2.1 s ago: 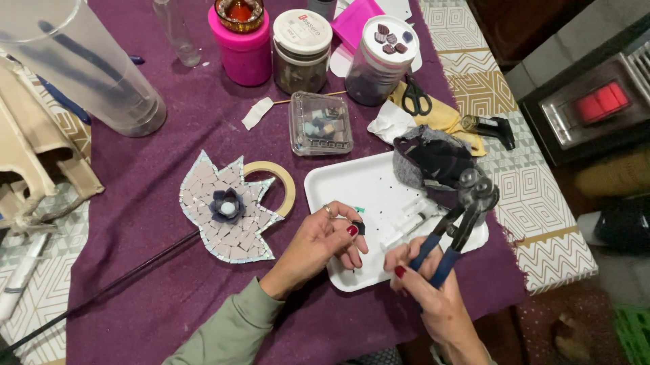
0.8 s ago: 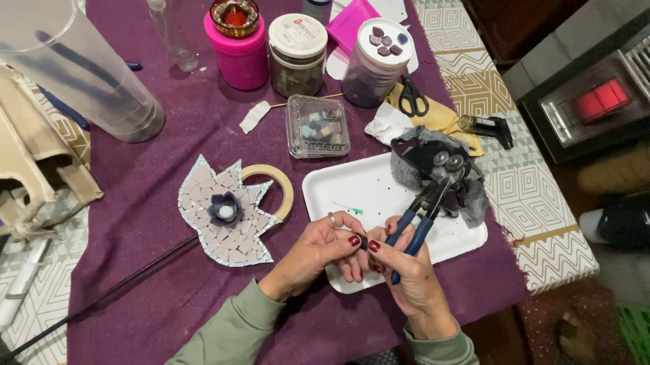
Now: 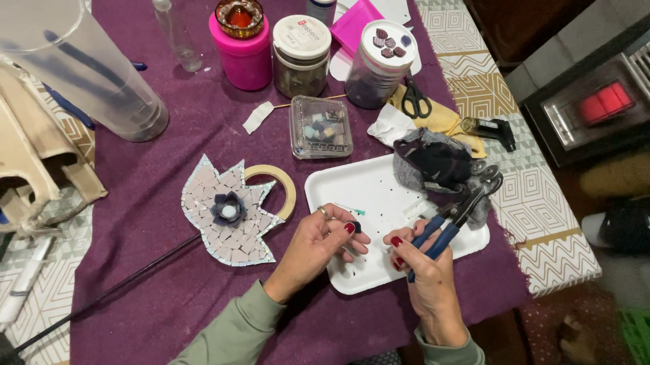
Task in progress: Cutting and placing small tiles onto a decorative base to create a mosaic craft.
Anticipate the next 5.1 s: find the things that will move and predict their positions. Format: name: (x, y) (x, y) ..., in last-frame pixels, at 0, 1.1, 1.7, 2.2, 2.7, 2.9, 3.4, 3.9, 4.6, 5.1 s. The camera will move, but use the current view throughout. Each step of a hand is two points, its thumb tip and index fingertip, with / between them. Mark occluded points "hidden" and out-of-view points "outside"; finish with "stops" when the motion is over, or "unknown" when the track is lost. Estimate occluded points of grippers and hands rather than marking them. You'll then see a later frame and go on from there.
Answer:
blue-handled wheeled tile nippers: (453, 218) (431, 216) (390, 281) (382, 282) stops
right hand: (398, 244)/(416, 230) (388, 252)/(398, 237) (408, 322)/(374, 309) (403, 328)/(366, 312) (394, 329)/(366, 315) (396, 325)/(369, 316) (396, 328)/(365, 316) (396, 325)/(369, 319) (395, 329)/(365, 317) (408, 330)/(362, 318)

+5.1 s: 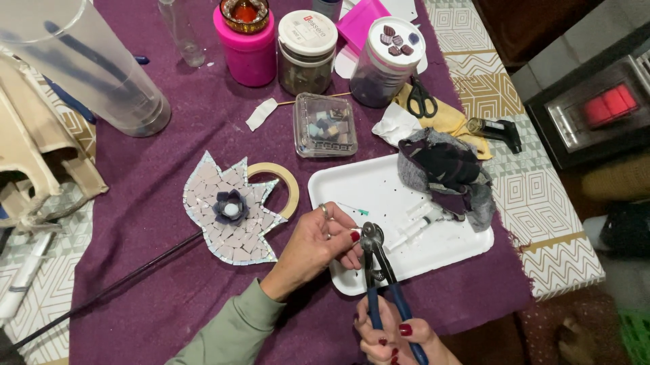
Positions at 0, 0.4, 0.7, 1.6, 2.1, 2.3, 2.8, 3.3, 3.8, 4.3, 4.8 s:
blue-handled wheeled tile nippers: (382, 283) (382, 283) (383, 284) (381, 284) (381, 284) (383, 285) (382, 284) (394, 279) (394, 278) (386, 282) (382, 283)
small dark mosaic tile: (361, 234) (360, 236) (359, 236) (359, 235) (358, 235) (358, 236) (358, 235) (354, 226) (353, 222) (358, 231) (355, 231)
left hand: (354, 234)/(353, 229) (353, 235)/(355, 235) (352, 236)/(353, 236) (351, 237)/(352, 235) (352, 236)/(352, 236) (351, 235)/(352, 235) (351, 235)/(353, 235) (345, 225)/(362, 218) (343, 221)/(349, 214) (351, 227)/(352, 226) (349, 234)/(348, 225)
right hand: (410, 333)/(364, 319) (410, 330)/(365, 318) (405, 330)/(368, 318) (407, 331)/(369, 321) (409, 331)/(373, 322) (408, 324)/(375, 319) (408, 329)/(371, 319) (421, 326)/(379, 311) (422, 324)/(380, 311) (413, 327)/(372, 313) (410, 327)/(370, 318)

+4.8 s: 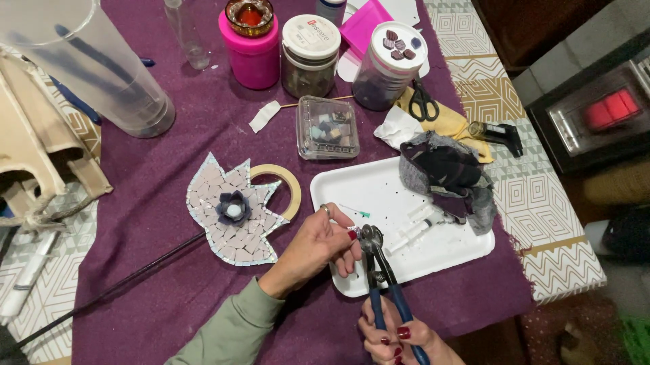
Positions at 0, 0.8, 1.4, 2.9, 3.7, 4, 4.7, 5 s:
right hand: (411, 329)/(371, 319) (400, 328)/(372, 318) (394, 325)/(370, 316) (401, 332)/(372, 319) (398, 329)/(369, 317) (391, 326)/(367, 315) (405, 327)/(370, 318) (403, 329)/(372, 318)

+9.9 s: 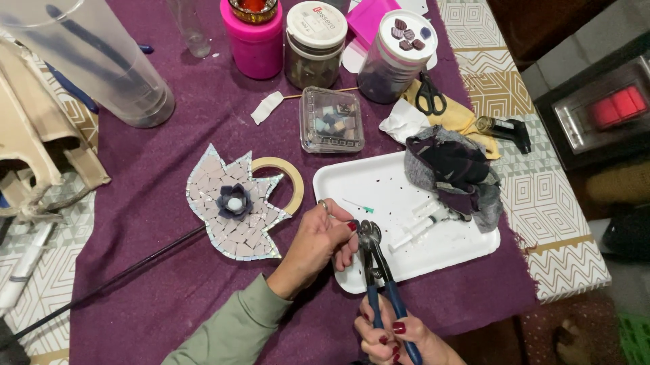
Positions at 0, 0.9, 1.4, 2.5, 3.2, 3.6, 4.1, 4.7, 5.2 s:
blue-handled wheeled tile nippers: (381, 282) (390, 281) (418, 284) (393, 280) (382, 283) stops
small dark mosaic tile: (355, 224) (354, 219) (376, 216) (361, 221) (358, 225) stops
left hand: (350, 227)/(349, 222) (341, 217)/(360, 214) (372, 215)/(377, 210) (352, 222)/(360, 217) (350, 226)/(355, 223) stops
right hand: (401, 328)/(371, 318) (411, 325)/(375, 314) (426, 342)/(401, 317) (402, 330)/(377, 310) (396, 338)/(363, 314) (393, 336)/(364, 315) (391, 338)/(371, 323) (393, 334)/(362, 317) (389, 334)/(368, 320)

